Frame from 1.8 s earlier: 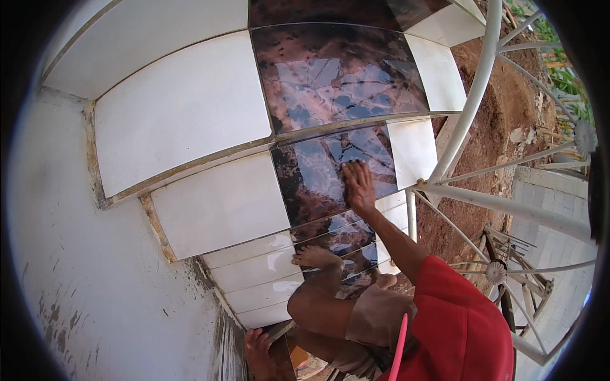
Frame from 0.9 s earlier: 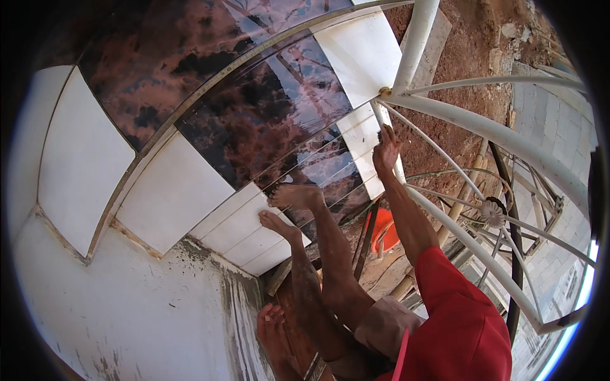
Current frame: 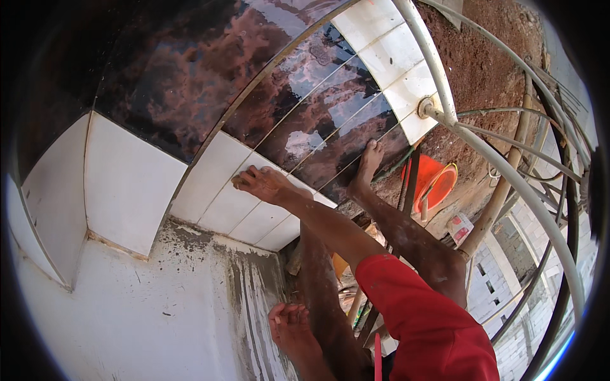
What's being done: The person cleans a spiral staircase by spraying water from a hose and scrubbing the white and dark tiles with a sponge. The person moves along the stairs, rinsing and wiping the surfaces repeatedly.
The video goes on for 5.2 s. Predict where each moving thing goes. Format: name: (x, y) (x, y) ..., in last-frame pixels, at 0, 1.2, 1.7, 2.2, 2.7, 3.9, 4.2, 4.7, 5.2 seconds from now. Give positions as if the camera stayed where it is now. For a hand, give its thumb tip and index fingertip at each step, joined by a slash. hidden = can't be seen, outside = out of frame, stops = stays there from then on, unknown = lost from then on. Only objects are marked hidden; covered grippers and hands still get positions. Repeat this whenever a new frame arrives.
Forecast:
small brown sponge: (244, 177) (282, 82) (414, 149) (443, 93) (437, 79) (430, 155) (334, 122) (422, 153) (253, 127)
left hand: (273, 314)/(279, 304) (306, 281)/(305, 272) (321, 277)/(316, 270) (327, 272)/(317, 265) (317, 281)/(308, 270) (320, 284)/(312, 274) (322, 280)/(313, 271) (319, 278)/(312, 269) (317, 276)/(310, 268)
right hand: (244, 198)/(239, 192) (288, 89)/(284, 77) (413, 153)/(419, 146) (420, 72)/(429, 69) (417, 71)/(426, 63) (427, 146)/(431, 138) (341, 137)/(343, 128) (424, 151)/(426, 144) (261, 142)/(255, 136)

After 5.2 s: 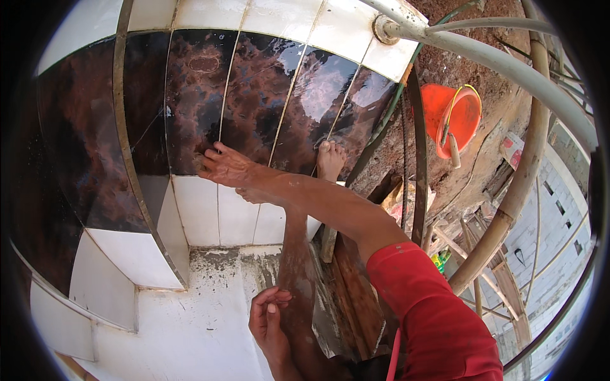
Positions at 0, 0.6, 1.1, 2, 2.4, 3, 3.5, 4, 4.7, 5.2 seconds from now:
small brown sponge: (203, 159) (388, 90) (204, 93) (370, 103) (358, 134) (314, 87) (264, 45) (349, 174) (310, 150) (226, 86)
left hand: (273, 301)/(276, 288) (280, 301)/(283, 288) (278, 305)/(279, 290) (274, 309)/(276, 295) (278, 305)/(279, 292) (272, 308)/(283, 304) (285, 310)/(294, 303) (295, 305)/(300, 297) (293, 310)/(299, 299) (305, 313)/(309, 299)
right hand: (217, 167)/(209, 166) (394, 87)/(396, 80) (216, 95)/(208, 86) (374, 109)/(377, 102) (365, 128)/(364, 117) (364, 187)/(361, 177) (271, 30)/(270, 19) (351, 175)/(348, 169) (331, 148)/(314, 143) (245, 78)/(227, 71)

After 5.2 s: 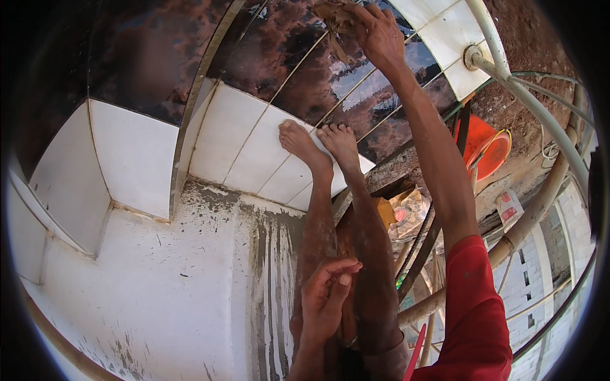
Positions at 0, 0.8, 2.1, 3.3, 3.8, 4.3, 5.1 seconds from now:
small brown sponge: (336, 23) (380, 153) (368, 162) (338, 4) (297, 62) (375, 152) (378, 182)
left hand: (349, 274)/(353, 260) (324, 279)/(332, 272) (295, 274)/(304, 279) (348, 248)/(357, 242) (323, 266)/(332, 268) (285, 277)/(294, 277) (270, 294)/(280, 291)
right hand: (357, 26)/(347, 11) (396, 154)/(386, 147) (358, 180)/(347, 176) (317, 25)/(304, 21) (307, 85)/(283, 81) (376, 189)/(373, 188) (376, 188)/(371, 186)

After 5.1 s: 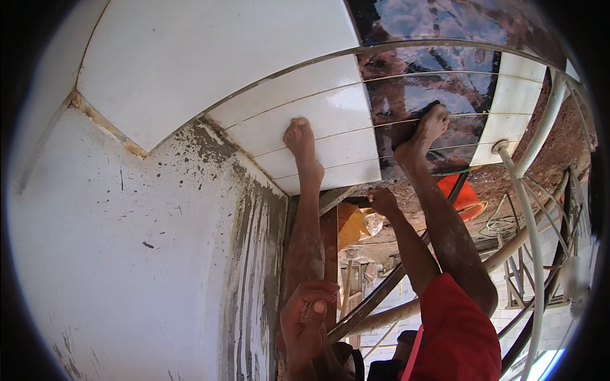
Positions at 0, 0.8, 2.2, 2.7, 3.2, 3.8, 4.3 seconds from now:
small brown sponge: (371, 193) (262, 34) hidden hidden hidden hidden hidden
left hand: (323, 301)/(332, 298) (357, 264)/(362, 261) (399, 324)/(402, 312) (365, 322)/(372, 309) (453, 299)/(451, 287) outside/(445, 366) (438, 371)/(440, 345)
right hand: (366, 198)/(362, 194) (236, 79)/(202, 66) unknown

